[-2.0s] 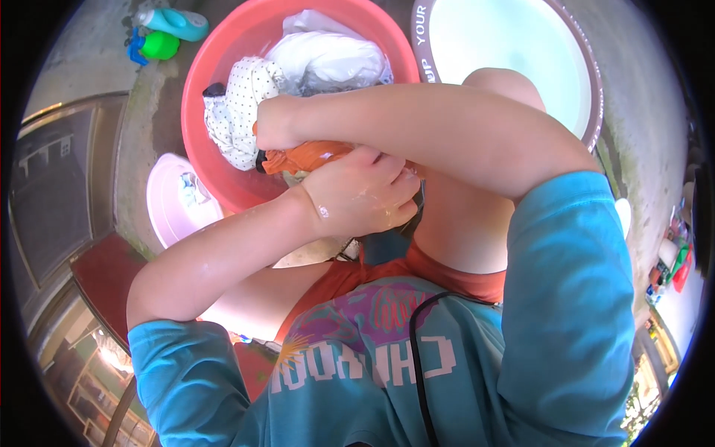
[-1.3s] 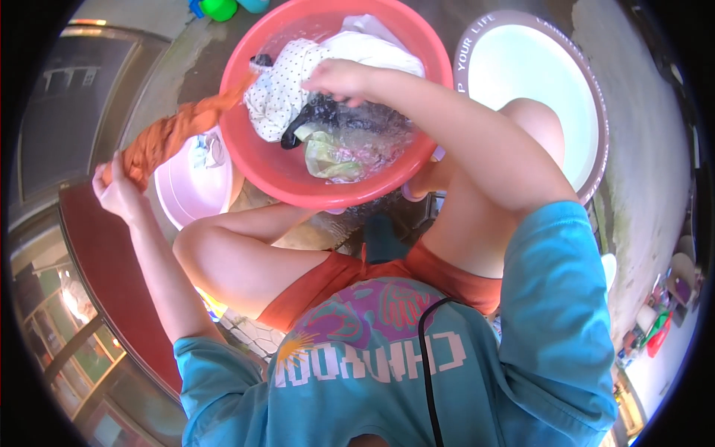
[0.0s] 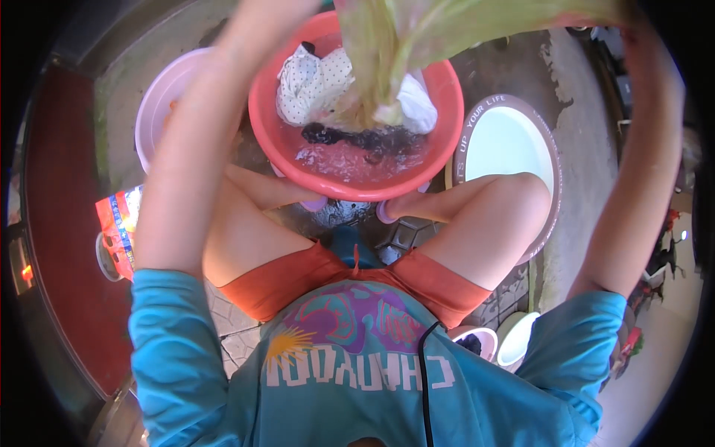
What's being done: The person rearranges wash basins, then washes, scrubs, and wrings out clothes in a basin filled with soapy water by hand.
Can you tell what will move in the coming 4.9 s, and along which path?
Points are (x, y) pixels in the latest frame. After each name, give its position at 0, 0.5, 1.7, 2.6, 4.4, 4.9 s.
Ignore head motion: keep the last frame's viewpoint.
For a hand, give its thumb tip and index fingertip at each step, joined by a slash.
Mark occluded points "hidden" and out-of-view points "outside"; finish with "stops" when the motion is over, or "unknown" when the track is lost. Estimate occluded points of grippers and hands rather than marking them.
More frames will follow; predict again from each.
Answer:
light green garment: (413, 34) (469, 27) (368, 158) stops
white polka-dot garment: (313, 86) (313, 86) (319, 105) (352, 129) hidden (326, 104)
left hand: outside outside (307, 94)/(302, 89) (317, 140)/(319, 143) unknown

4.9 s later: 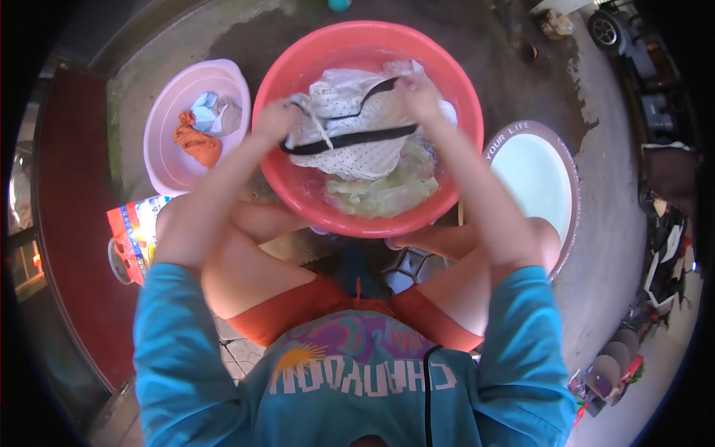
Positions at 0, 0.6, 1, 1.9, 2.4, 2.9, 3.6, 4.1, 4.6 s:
white polka-dot garment: (352, 129) (344, 133) (345, 122) (366, 153) (404, 54) (525, 133) (333, 104) (342, 83) (389, 144)
left hand: (303, 101)/(298, 100) (352, 174)/(348, 167) (338, 139)/(335, 142) (370, 132)/(382, 115) (304, 91)/(335, 106) (319, 52)/(349, 49) (416, 87)/(399, 94) (255, 49)/(262, 54) (288, 62)/(279, 65)
right hand: (405, 83)/(408, 81) (371, 168)/(372, 156) (382, 154)/(382, 144) (366, 146)/(361, 130) unknown

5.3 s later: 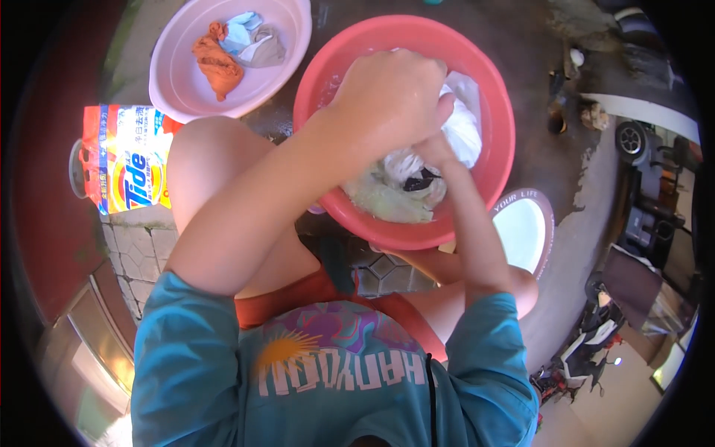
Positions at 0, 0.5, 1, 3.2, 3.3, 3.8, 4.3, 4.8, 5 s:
white polka-dot garment: (408, 165) (551, 158) (493, 290) (476, 125) (480, 134) (435, 186) (412, 209) (460, 181) (504, 148)
left hand: (441, 96)/(427, 78) (437, 87)/(445, 114) (457, 125)/(478, 153) (485, 135)/(499, 118) (491, 150)/(510, 136) (450, 244)/(481, 246) (425, 270)/(446, 275) (471, 226)/(493, 216) (500, 102)/(519, 86)
right hand: (414, 139)/(406, 115) (643, 227)/(672, 182) outside/(522, 437) (502, 114)/(485, 105) (501, 116)/(482, 106) (423, 118)/(403, 111) (379, 157)/(370, 146) (471, 115)/(457, 111) (555, 140)/(536, 121)

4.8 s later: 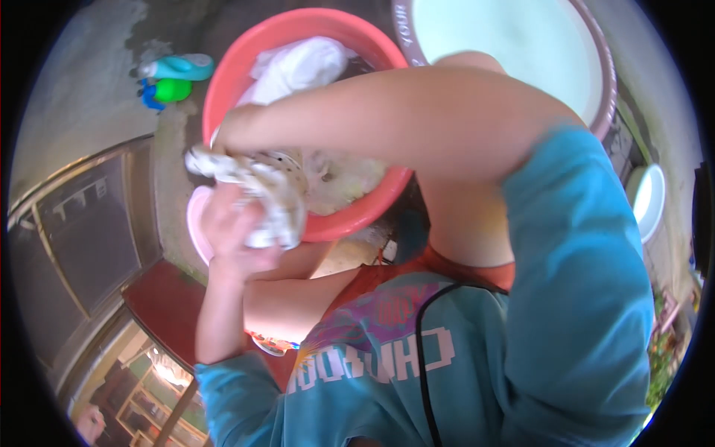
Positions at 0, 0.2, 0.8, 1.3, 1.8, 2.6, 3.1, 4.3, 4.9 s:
white polka-dot garment: (263, 190) (201, 194) (215, 199) (260, 212) (239, 221) (135, 267) (130, 202) (307, 119) (312, 113)
left hand: (269, 226)/(263, 198) (163, 256)/(157, 207) (193, 240)/(196, 204) (218, 236)/(226, 203) (265, 190)/(247, 178) unknown
right hand: (223, 155)/(232, 153) (177, 135)/(179, 149) (194, 136)/(169, 145) (275, 176)/(262, 169) (192, 188)/(185, 179) (197, 139)/(204, 114) (159, 51)/(175, 37) (370, 103)/(375, 94) (331, 76)/(340, 70)

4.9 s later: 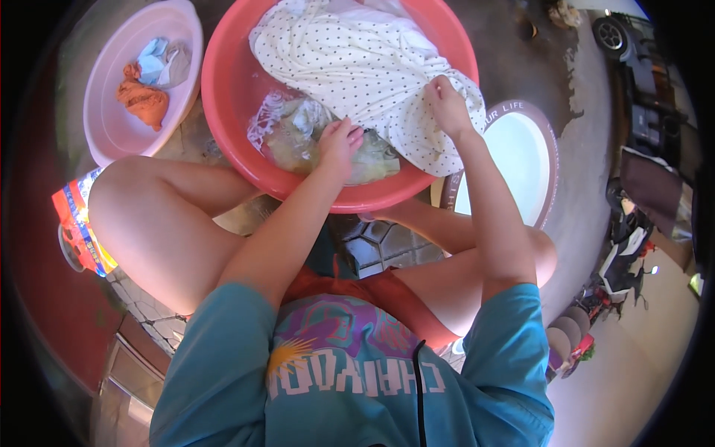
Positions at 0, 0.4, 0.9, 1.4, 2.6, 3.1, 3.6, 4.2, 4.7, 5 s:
white polka-dot garment: (369, 78) (367, 76) (372, 82) (387, 79) (353, 152) (362, 145) (358, 125) (340, 106) (375, 135) (388, 169)
left hand: (348, 117)/(347, 121) (337, 112)/(334, 116) (367, 111)/(362, 105) (382, 76)/(373, 72) (365, 210)/(369, 199) (344, 152)/(328, 128) (312, 108)/(306, 102) (337, 68)/(326, 60) (343, 102)/(345, 98) (309, 132)/(336, 119)
right hand: (427, 86)/(431, 89) (435, 80)/(445, 74) (401, 130)/(413, 126) (460, 98)/(459, 95) (372, 198)/(364, 173) (441, 144)/(428, 143) (540, 339)/(538, 335) (398, 293)/(420, 279) (537, 282)/(538, 276) (497, 213)/(510, 177)

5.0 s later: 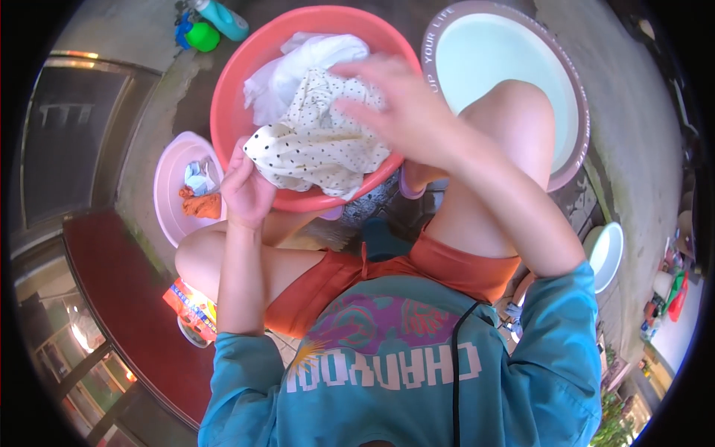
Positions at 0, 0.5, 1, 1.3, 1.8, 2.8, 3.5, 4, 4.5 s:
white polka-dot garment: (316, 140) (299, 136) (319, 125) (336, 135) (277, 166) (313, 152) (322, 133) (310, 149) (267, 177)
pink basin with dark clothes: (518, 307) (518, 307) (518, 307) (518, 307) (518, 307) (554, 295) (548, 281) hidden hidden
left hand: (245, 154)/(255, 138) (257, 152)/(258, 144) (305, 154)/(306, 141) (265, 142)/(281, 137) (255, 147)/(268, 146) (279, 153)/(288, 144) (310, 150)/(307, 139) (306, 134)/(322, 130) (268, 192)/(280, 178)
right hand: (352, 98)/(348, 69) (313, 92)/(310, 100) (339, 111)/(337, 102) (501, 61)/(513, 35) (555, 244)/(562, 245) (492, 276)/(505, 279) (504, 272)/(510, 273) (568, 159)/(571, 159) (283, 162)/(282, 161)

